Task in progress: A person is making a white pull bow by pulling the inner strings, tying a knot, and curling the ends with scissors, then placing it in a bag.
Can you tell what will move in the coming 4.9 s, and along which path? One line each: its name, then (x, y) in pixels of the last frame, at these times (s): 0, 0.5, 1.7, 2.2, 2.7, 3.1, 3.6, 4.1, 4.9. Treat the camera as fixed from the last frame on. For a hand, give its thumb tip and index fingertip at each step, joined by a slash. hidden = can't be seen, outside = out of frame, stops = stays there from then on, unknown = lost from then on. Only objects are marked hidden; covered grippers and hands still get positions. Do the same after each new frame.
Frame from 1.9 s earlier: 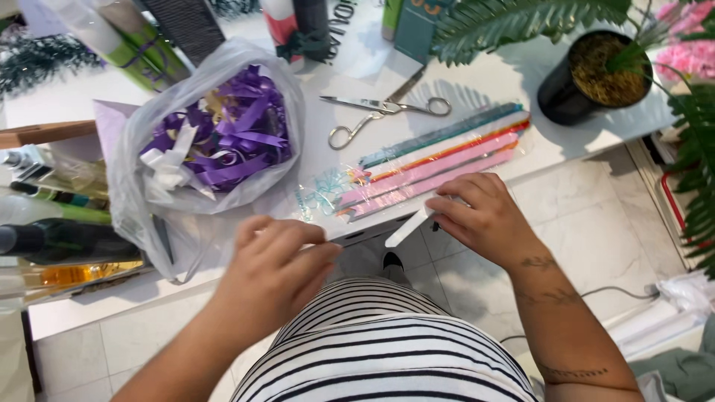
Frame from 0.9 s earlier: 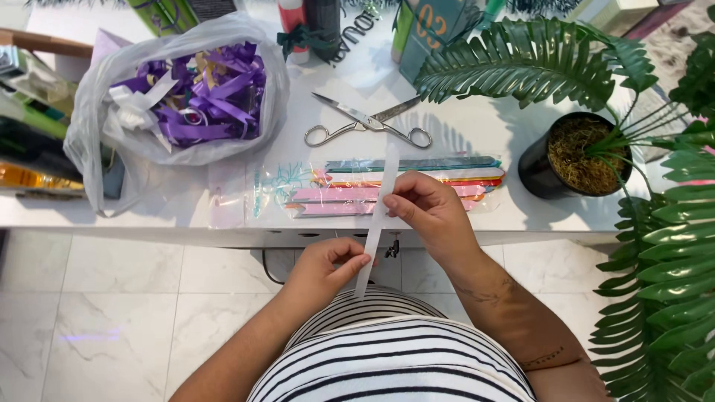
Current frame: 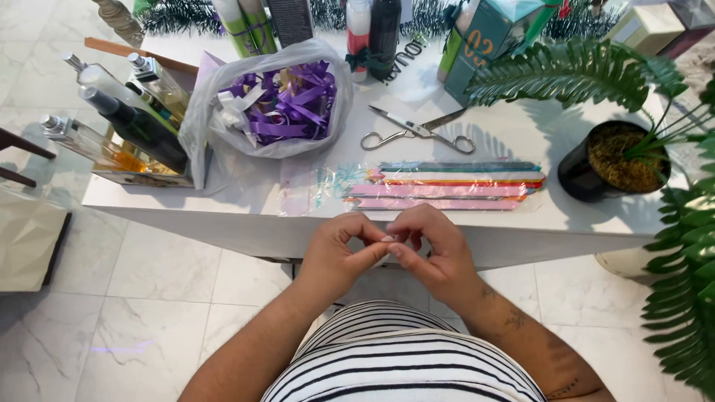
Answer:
white pull bow ribbon: (389, 239) (365, 253) (337, 248) (340, 238) (356, 240) (352, 227) (352, 221) (354, 222) (375, 222)
left hand: (393, 245)/(385, 241) (338, 287)/(360, 287) (335, 261)/(325, 256) (341, 257)/(350, 254) (351, 252)/(354, 238) (350, 242)/(351, 243) (350, 235)/(348, 233) (358, 239)/(355, 238) (370, 236)/(369, 231)
right hand: (392, 244)/(391, 227) (426, 197)/(428, 196) (363, 257)/(358, 252) (364, 246)/(358, 249) (378, 229)/(376, 241) (382, 219)/(379, 226) (350, 251)/(357, 235) (360, 243)/(358, 235) (367, 239)/(367, 233)

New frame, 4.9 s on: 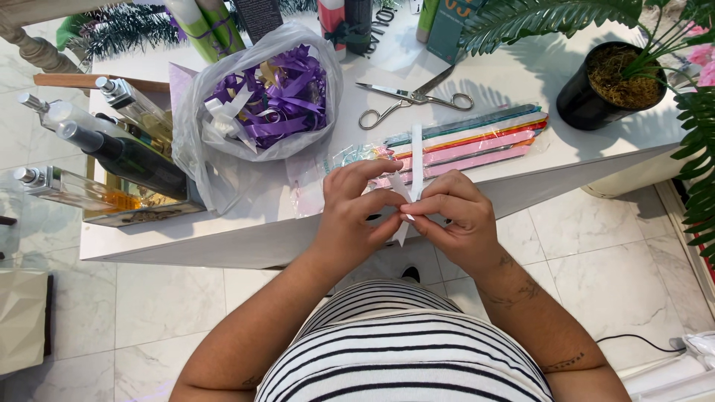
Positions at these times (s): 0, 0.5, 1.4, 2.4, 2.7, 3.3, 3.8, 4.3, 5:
white pull bow ribbon: (409, 194) (409, 186) (407, 183) (388, 172) (385, 165) (375, 191) (364, 174) (372, 189) (371, 199)
left hand: (407, 210)/(405, 204) (413, 199)/(412, 199) (401, 176)/(402, 179) (378, 164)/(380, 169) (370, 166)/(370, 164) (370, 183)/(372, 179) (371, 188)/(364, 186) (379, 176)/(371, 175) (373, 192)/(364, 193)
right hand: (406, 213)/(406, 207) (413, 226)/(411, 224) (422, 245)/(418, 242) (422, 273)/(419, 271) (438, 218)/(438, 212) (378, 100)/(383, 113) (373, 172)/(375, 174) (371, 159)/(375, 162) (373, 142)/(377, 149)

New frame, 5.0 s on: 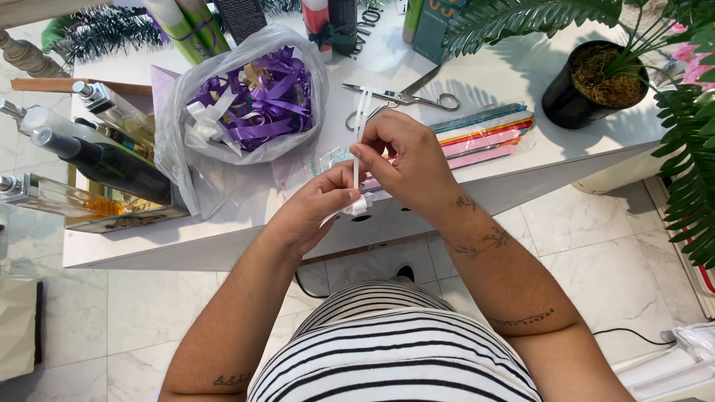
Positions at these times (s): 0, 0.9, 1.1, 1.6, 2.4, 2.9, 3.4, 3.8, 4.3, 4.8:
white pull bow ribbon: (357, 201) (364, 205) (368, 204) (374, 198) (381, 199) (372, 197) (375, 198) (372, 187) (376, 189) (377, 199)
left hand: (360, 194)/(351, 196) (366, 193)/(375, 191) (370, 197)/(361, 198) (376, 193)/(367, 194) (378, 199)/(375, 197) (363, 190)/(367, 189) (377, 192)/(374, 185) (370, 180)/(370, 178) (370, 192)/(374, 196) (380, 195)/(377, 193)
right hand: (358, 144)/(362, 151) (351, 177)/(363, 183) (358, 172)/(370, 182) (369, 165)/(379, 177) (378, 178)/(375, 176) (376, 177)/(373, 173) (377, 182)/(380, 180) (382, 179)/(393, 182) (390, 165)/(397, 171) (375, 191)/(378, 189)

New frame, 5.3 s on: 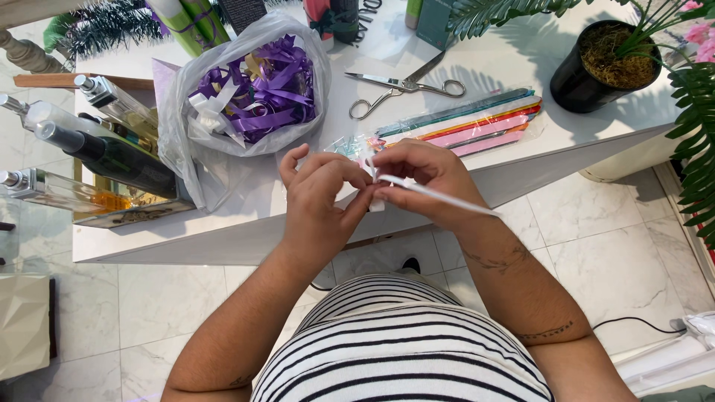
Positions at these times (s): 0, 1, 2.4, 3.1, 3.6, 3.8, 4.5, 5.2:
white pull bow ribbon: (377, 192) (391, 196) (351, 225) (363, 216) (367, 216) (371, 216) (378, 217) (399, 177)
left hand: (372, 182)/(362, 190) (388, 192)/(384, 185) (341, 153)/(337, 148) (371, 219)/(356, 211) (374, 213)/(367, 211) (375, 218)/(366, 216) (374, 207)/(382, 204) (388, 182)/(383, 187)
right hand: (380, 194)/(373, 163) (384, 173)/(375, 164) (351, 226)/(361, 223) (367, 207)/(367, 203) (368, 207)/(370, 207) (370, 203)/(374, 207) (387, 188)/(386, 185) (401, 171)/(401, 175)

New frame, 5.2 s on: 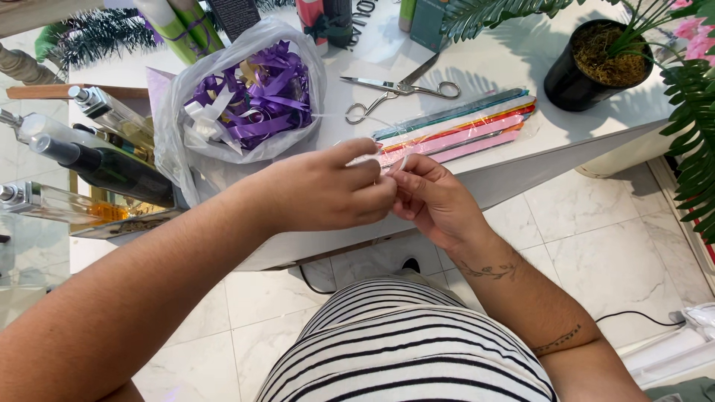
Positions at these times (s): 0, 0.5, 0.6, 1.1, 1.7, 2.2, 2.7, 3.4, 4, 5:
white pull bow ribbon: (395, 181) (393, 214) (391, 201) (378, 184) (365, 158) (378, 175) (375, 170) (376, 163) (378, 159) (371, 182)
left hand: (385, 186)/(380, 191) (381, 201)/(367, 204) (380, 193)/(365, 195) (363, 189)/(363, 186) (363, 172)/(360, 173) (368, 175)/(363, 172) (370, 177)/(368, 186) (366, 178)/(378, 175) (349, 190)/(385, 162) (368, 188)/(366, 189)
right hand: (397, 174)/(397, 178) (403, 166)/(401, 167) (401, 167)/(400, 166) (368, 159)/(366, 154) (358, 125)/(358, 122) (392, 138)/(388, 140) (372, 185)/(367, 180) (386, 183)/(384, 179) (408, 187)/(414, 176) (389, 180)/(388, 186)

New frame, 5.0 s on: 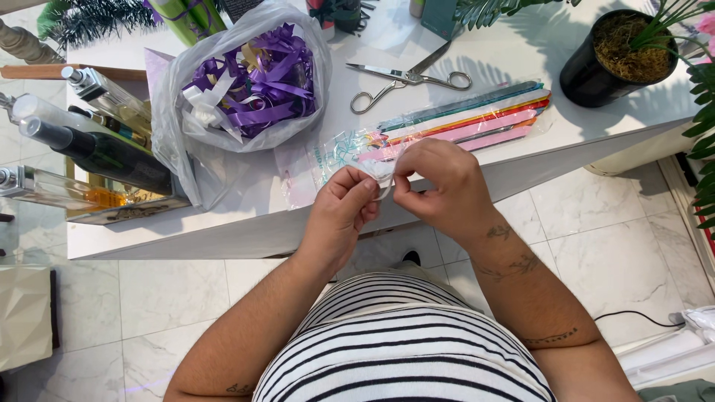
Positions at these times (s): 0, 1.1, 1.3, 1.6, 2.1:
white pull bow ribbon: (378, 174) (377, 183) (373, 188) (369, 182) (358, 179)
left hand: (374, 181)/(371, 181) (372, 179)/(382, 182) (364, 184)/(374, 191) (362, 195)/(360, 197) (341, 173)/(357, 182)
right hand: (396, 173)/(395, 179) (398, 173)/(388, 175) (389, 184)/(378, 184) (386, 175)/(376, 177) (373, 174)/(369, 175)

